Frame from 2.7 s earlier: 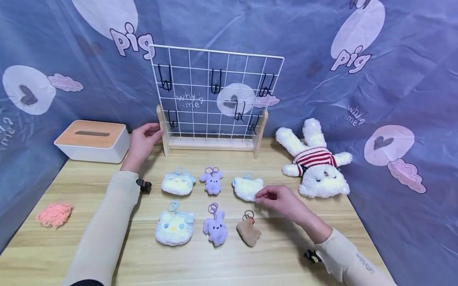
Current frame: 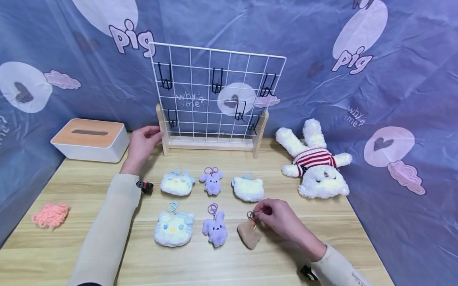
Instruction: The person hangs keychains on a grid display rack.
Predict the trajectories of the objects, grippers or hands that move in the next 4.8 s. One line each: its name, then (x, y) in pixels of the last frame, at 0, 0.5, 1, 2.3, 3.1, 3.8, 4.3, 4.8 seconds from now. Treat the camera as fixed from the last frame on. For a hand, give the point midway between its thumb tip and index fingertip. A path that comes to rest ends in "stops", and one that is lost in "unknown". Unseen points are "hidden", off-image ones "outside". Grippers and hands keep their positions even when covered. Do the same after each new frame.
brown plush keychain: (248, 234) (249, 234) (248, 232) (256, 174) (253, 150) (252, 149) (249, 147) (248, 145)
right hand: (260, 217) (258, 215) (260, 214) (269, 158) (264, 137) (264, 134) (263, 132) (263, 129)

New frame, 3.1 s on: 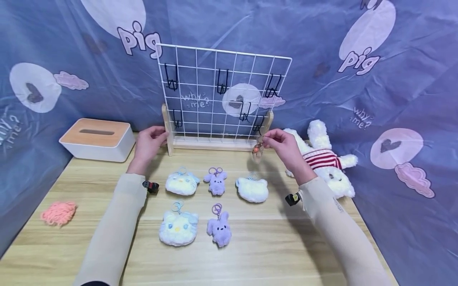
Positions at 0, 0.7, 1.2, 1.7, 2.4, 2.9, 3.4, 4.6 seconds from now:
brown plush keychain: (258, 151) (257, 150) (254, 148) (253, 146) (251, 144) stops
right hand: (269, 138) (268, 134) (268, 133) (268, 130) (267, 129) (268, 132) (262, 143) (234, 184)

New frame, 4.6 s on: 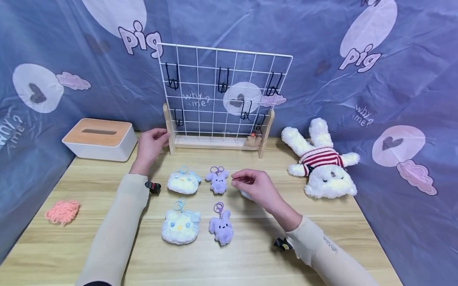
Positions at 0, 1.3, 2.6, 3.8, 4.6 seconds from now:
right hand: (236, 183) (221, 209) (220, 211) stops

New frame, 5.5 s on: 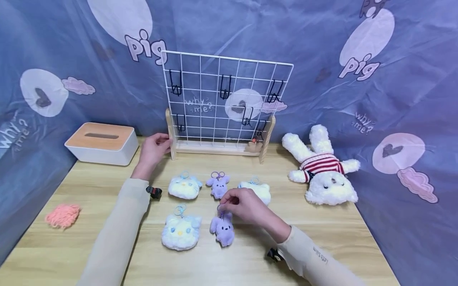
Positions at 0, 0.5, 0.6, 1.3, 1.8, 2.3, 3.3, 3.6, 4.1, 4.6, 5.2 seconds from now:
purple plush bunny keychain: (223, 230) (223, 224) (223, 222) (227, 201) (241, 179) (247, 159) (252, 144) (249, 143) (246, 139) stops
right hand: (224, 210) (226, 206) (227, 205) (234, 189) (250, 164) (259, 142) (263, 126) (260, 125) (257, 122) stops

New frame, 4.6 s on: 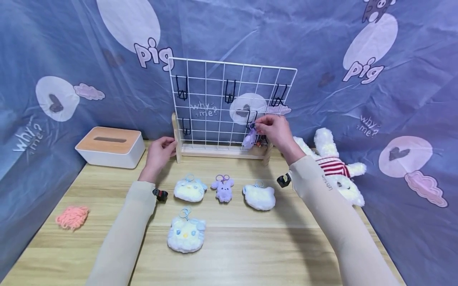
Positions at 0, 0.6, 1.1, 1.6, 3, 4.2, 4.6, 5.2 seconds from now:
right hand: (261, 124) (261, 124) (260, 124) (263, 122) (231, 151) (199, 197) (192, 201) (187, 207)

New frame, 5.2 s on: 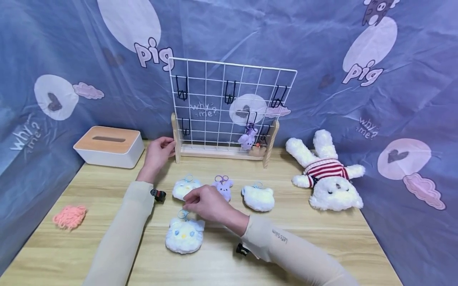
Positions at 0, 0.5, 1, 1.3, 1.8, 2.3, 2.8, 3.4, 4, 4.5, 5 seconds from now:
right hand: (186, 207) (184, 213) (183, 213) (183, 215) (182, 219) (183, 218) (184, 219) (183, 220) (184, 221) (182, 219) (182, 218)

